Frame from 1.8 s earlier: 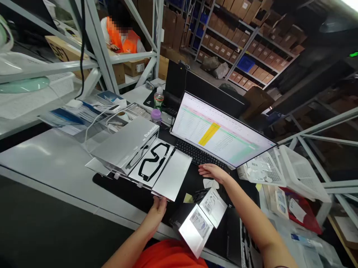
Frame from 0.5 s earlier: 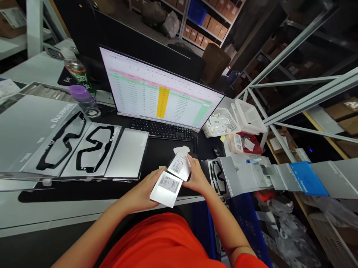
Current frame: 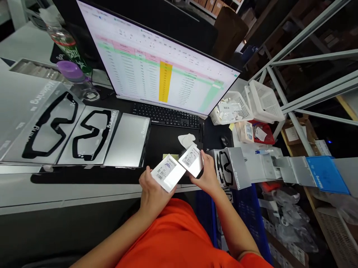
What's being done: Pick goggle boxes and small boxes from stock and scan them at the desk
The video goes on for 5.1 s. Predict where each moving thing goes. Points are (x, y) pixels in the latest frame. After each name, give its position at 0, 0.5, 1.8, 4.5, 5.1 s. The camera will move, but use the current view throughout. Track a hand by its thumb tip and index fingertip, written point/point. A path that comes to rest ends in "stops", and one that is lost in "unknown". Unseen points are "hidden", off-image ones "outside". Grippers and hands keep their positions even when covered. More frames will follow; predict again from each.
silver goggle box: (167, 173) (167, 174) (170, 172) (161, 168) (159, 169)
silver goggle box: (191, 160) (188, 158) (187, 155) (184, 154) (183, 155)
black computer mouse: (224, 141) (224, 141) (224, 141) (212, 135) (210, 135)
left hand: (172, 183)/(146, 166) (172, 185)/(148, 165) (181, 179)/(179, 154) (184, 166)/(184, 159) (184, 168)/(184, 159)
right hand: (192, 176)/(202, 150) (190, 173)/(196, 148) (203, 165)/(205, 139) (209, 136)/(216, 134) (208, 135)/(215, 133)

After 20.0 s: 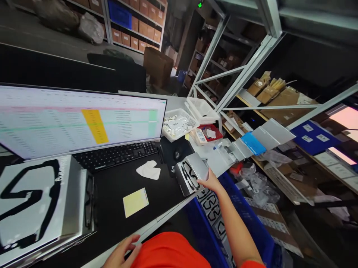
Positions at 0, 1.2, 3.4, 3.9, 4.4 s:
silver goggle box: (195, 170) (164, 194) (149, 208) (158, 203) (157, 203)
silver goggle box: (183, 180) (191, 177) hidden (176, 183) (174, 182)
left hand: (146, 239)/(145, 235) (164, 205)/(147, 193) (149, 206)/(143, 192) (150, 197)/(151, 189) (142, 200)/(141, 194)
right hand: (198, 182)/(208, 166) (190, 172)/(179, 170) unknown

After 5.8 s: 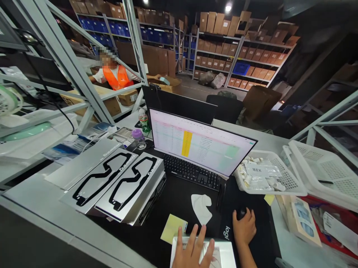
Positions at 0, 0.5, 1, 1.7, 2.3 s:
silver goggle box: (220, 255) (220, 262) (221, 264) (221, 266) (219, 266)
left hand: (211, 250)/(211, 241) (209, 254)/(214, 244) (210, 258)/(213, 243) (210, 258)/(214, 244) outside/(215, 243)

